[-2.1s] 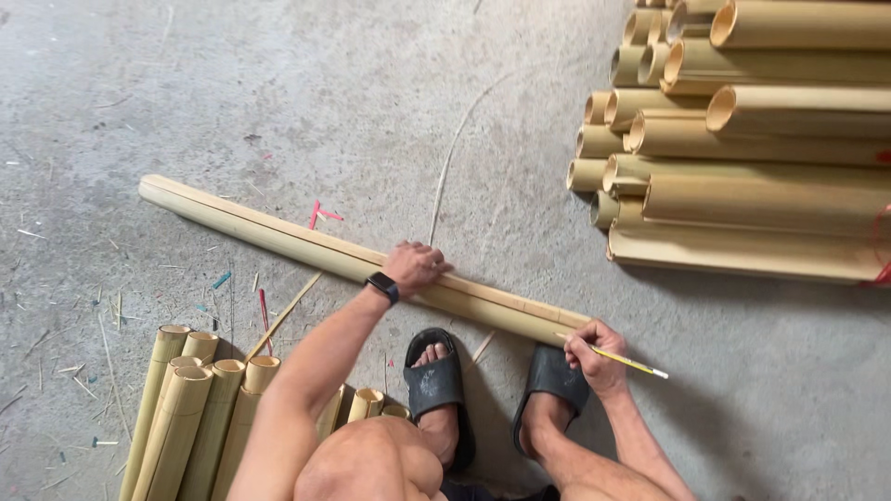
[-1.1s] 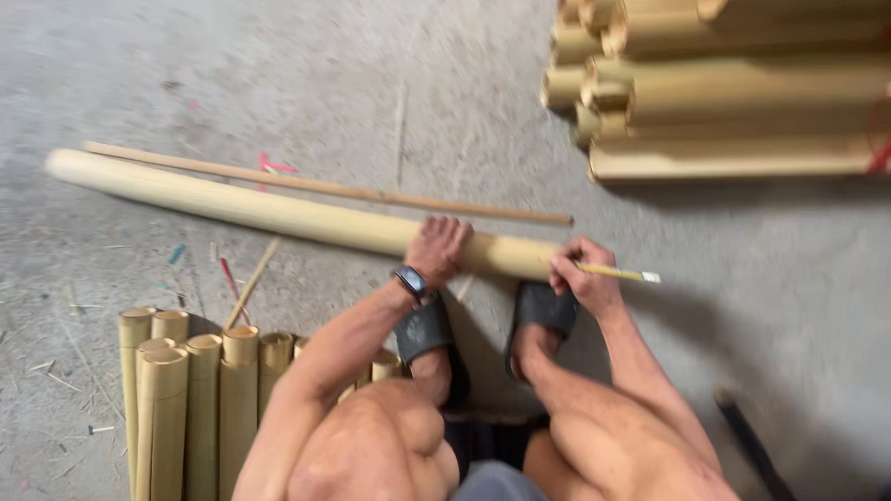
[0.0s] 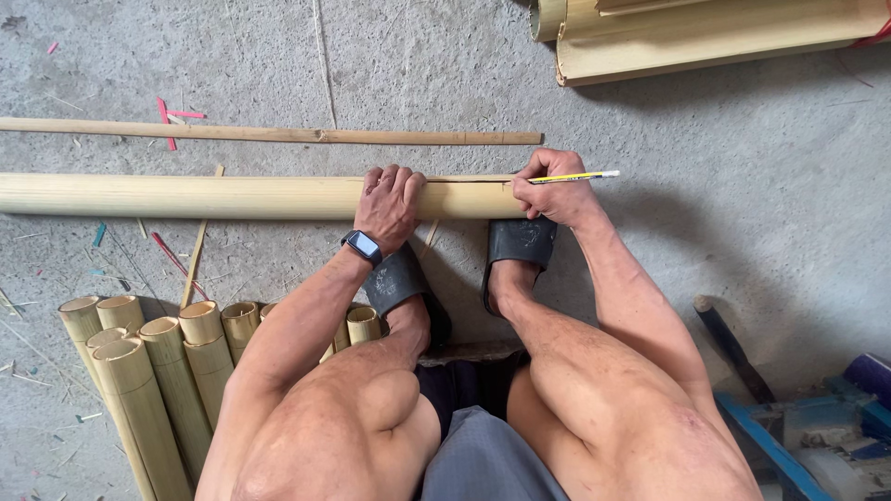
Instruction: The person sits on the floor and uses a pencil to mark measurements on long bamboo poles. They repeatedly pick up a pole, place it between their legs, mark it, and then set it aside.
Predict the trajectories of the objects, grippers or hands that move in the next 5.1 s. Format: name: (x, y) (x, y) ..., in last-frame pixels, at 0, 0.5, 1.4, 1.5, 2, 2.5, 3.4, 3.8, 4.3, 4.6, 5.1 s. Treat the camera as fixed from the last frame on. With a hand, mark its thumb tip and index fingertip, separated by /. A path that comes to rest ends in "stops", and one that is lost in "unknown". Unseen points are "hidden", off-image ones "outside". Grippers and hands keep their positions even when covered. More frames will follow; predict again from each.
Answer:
pale split bamboo pole: (258, 198) (260, 193) (268, 198) (268, 194) (268, 187) (266, 185) (268, 172) (271, 169) (272, 163) (276, 160) (257, 157)
left hand: (412, 204)/(420, 176) (414, 216)/(420, 175) (420, 213)/(423, 169) (419, 213)/(424, 168) (421, 212)/(421, 163) (421, 213)/(426, 160) (424, 207)/(425, 155) stops

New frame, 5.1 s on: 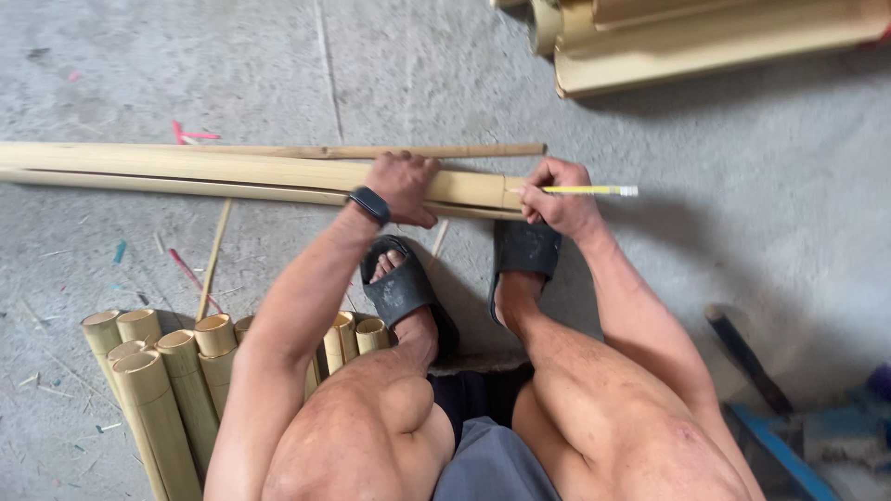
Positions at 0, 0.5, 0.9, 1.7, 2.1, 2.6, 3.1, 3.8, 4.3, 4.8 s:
yellow pencil: (575, 189) (596, 193) (545, 188) (532, 196) (534, 199) (551, 205) (722, 93) (787, 62) (690, 100) (677, 117)
pale split bamboo pole: (265, 178) (70, 359) outside outside outside outside (199, 444) stops
left hand: (431, 216)/(431, 166) (342, 236)/(328, 187) (171, 372)/(122, 362) (268, 420)/(219, 432) (306, 421)/(251, 417) (287, 358)/(246, 335) (283, 308)/(244, 271) (613, 76)/outside (620, 17)/outside outside
right hand: (524, 187)/(532, 192) (531, 162)/(531, 167) (491, 185)/(495, 187) (484, 201)/(488, 202) (488, 204)/(493, 206) (501, 209)/(506, 211) (684, 85)/(677, 80) (730, 65)/(734, 63) (661, 108)/(661, 110) (646, 128)/(645, 129)

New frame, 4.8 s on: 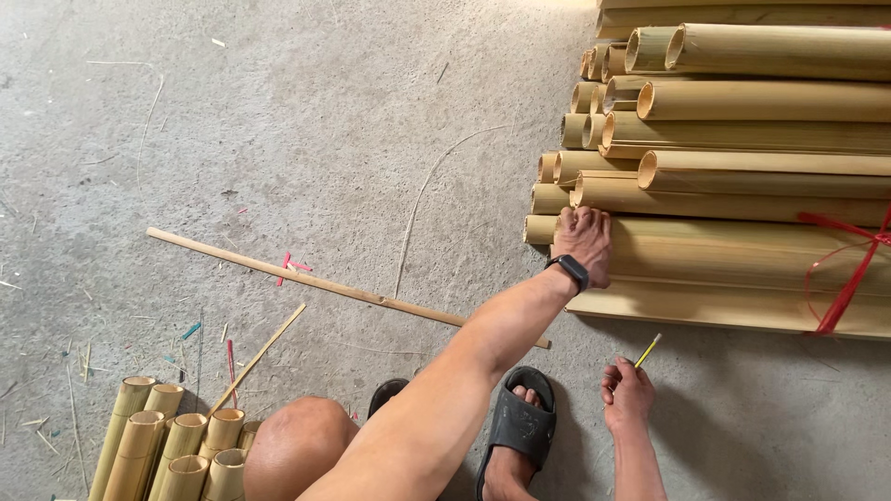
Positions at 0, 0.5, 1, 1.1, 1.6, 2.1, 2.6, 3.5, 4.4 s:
yellow pencil: (640, 360) (634, 355) (625, 362) (625, 362) (637, 353) (545, 300) (507, 347) (479, 329) (565, 332)
thin bamboo measuring stick: (348, 291) (348, 291) (348, 291) (348, 291) (348, 291) (348, 291) (348, 291) (367, 302) (473, 313)
greenish-yellow bamboo pole: (738, 239) (733, 246) (725, 264) (728, 263) (614, 249) (406, 291) (402, 351) (397, 358) (427, 344)
left hand: (582, 253)/(599, 203) (628, 295)/(610, 222) (620, 297)/(613, 239) (610, 289)/(606, 266) (390, 276)/(394, 244) (162, 348)/(141, 309) (234, 374)/(231, 333) (380, 345)/(372, 324) (277, 304)/(225, 287)
right hand: (618, 361)/(618, 363) (611, 357)/(611, 358) (606, 362)/(605, 363) (605, 363)/(604, 364) (611, 355)/(609, 363) (538, 311)/(544, 249) (516, 355)/(500, 313) (485, 334)/(487, 319) (571, 348)/(569, 325)

